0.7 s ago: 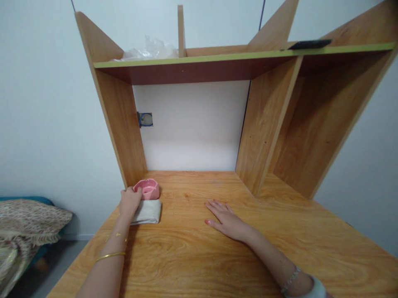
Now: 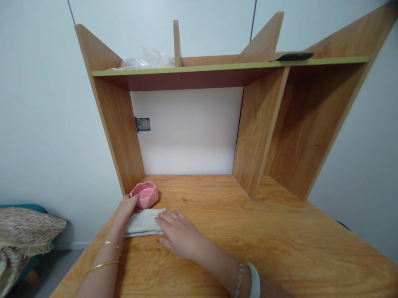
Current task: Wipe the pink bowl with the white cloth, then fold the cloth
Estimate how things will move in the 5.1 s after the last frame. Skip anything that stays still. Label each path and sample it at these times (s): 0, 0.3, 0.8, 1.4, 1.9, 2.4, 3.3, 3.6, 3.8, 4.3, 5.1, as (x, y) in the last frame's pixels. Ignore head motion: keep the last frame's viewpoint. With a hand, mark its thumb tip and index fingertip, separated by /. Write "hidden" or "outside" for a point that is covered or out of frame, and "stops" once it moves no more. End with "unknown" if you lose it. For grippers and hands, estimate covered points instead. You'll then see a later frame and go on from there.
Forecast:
pink faceted bowl: (145, 195) (159, 188) (183, 198) (189, 203) (192, 205) (192, 206) (195, 208) (198, 197) (198, 195) (196, 199) (196, 203)
white cloth: (144, 222) (171, 232) (208, 212) (217, 208) (255, 179) (232, 202) (231, 212) (229, 213) (215, 216) (212, 218) (211, 216)
left hand: (141, 194)/(142, 194) (155, 193)/(154, 190) (176, 198)/(174, 199) (179, 199)/(178, 198) (181, 200)/(182, 200) (183, 200)/(181, 200) (192, 215)/(192, 193) (200, 216)/(184, 188) (205, 219)/(193, 198) (198, 216)/(189, 190) (199, 217)/(190, 193)
right hand: (159, 243)/(155, 222) (188, 215)/(183, 217) (219, 220)/(213, 210) (223, 195)/(222, 197) (261, 165)/(260, 169) (208, 195)/(204, 194) (208, 207)/(210, 191) (210, 200)/(210, 190) (205, 200)/(204, 192) (206, 201)/(218, 183) (208, 201)/(217, 178)

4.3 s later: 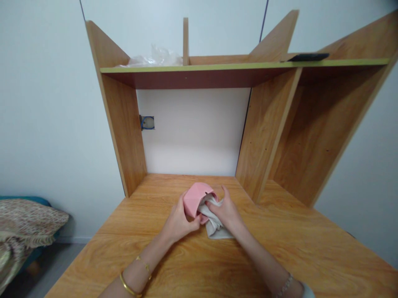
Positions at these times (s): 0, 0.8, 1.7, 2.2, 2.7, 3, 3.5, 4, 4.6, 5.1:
pink faceted bowl: (198, 200) (198, 204) (202, 194) (194, 193) (205, 201) (200, 205) (199, 208) (203, 195) (199, 208) (199, 204)
white cloth: (215, 220) (213, 218) (214, 220) (210, 218) (218, 229) (218, 226) (216, 230) (214, 223) (218, 229) (215, 226)
left hand: (200, 218)/(191, 191) (200, 219)/(192, 194) (205, 217)/(194, 196) (200, 209)/(188, 200) (208, 221)/(196, 202) (201, 217)/(192, 195) (198, 217)/(191, 191) (205, 218)/(196, 200) (198, 221)/(193, 194) (195, 210)/(186, 186)

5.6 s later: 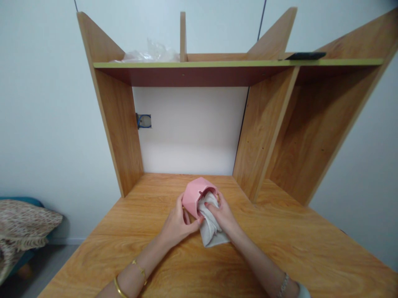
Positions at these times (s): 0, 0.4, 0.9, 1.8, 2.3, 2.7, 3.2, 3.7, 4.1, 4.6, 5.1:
pink faceted bowl: (198, 196) (198, 207) (193, 217) (198, 205) (189, 203) (187, 196) (184, 192) (199, 196) (223, 193) (237, 197) (235, 198)
white cloth: (211, 223) (215, 229) (210, 232) (215, 229) (214, 211) (218, 215) (193, 227) stops
left hand: (201, 219)/(190, 195) (197, 224)/(190, 192) (189, 218)/(187, 192) (200, 223)/(190, 189) (184, 201)/(181, 194) (177, 194)/(180, 198) (177, 192)/(176, 189) (198, 208)/(184, 187) (192, 209)/(193, 207) (192, 208)/(193, 210) (199, 215)/(192, 203)
right hand: (206, 203)/(209, 190) (209, 206)/(217, 186) (205, 213)/(204, 187) (208, 204)/(217, 186) (214, 196)/(222, 182) (223, 203)/(224, 204) (206, 201)/(202, 203) (213, 201)/(206, 192) (237, 193)/(233, 184) (248, 195)/(245, 190) (242, 190)/(246, 184)

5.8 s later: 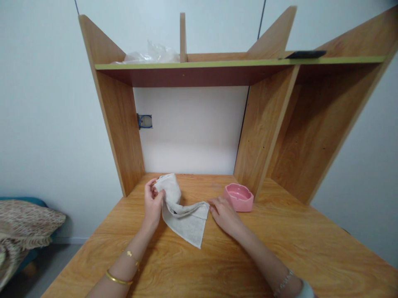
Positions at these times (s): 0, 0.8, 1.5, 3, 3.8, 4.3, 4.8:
white cloth: (183, 214) (183, 216) (183, 221) (193, 221) (201, 217) (210, 223) (189, 228)
left hand: (163, 191)/(158, 181) (157, 195)/(160, 192) (157, 207)/(161, 201) (161, 205)/(165, 208) (184, 223)/(195, 221) (190, 225)/(197, 222) (171, 204)/(171, 214)
right hand: (212, 207)/(208, 203) (205, 212)/(205, 210) (204, 219)/(203, 212) (221, 218)/(228, 219) (226, 211)/(228, 209) (225, 198)/(231, 203) (187, 202)/(190, 204)

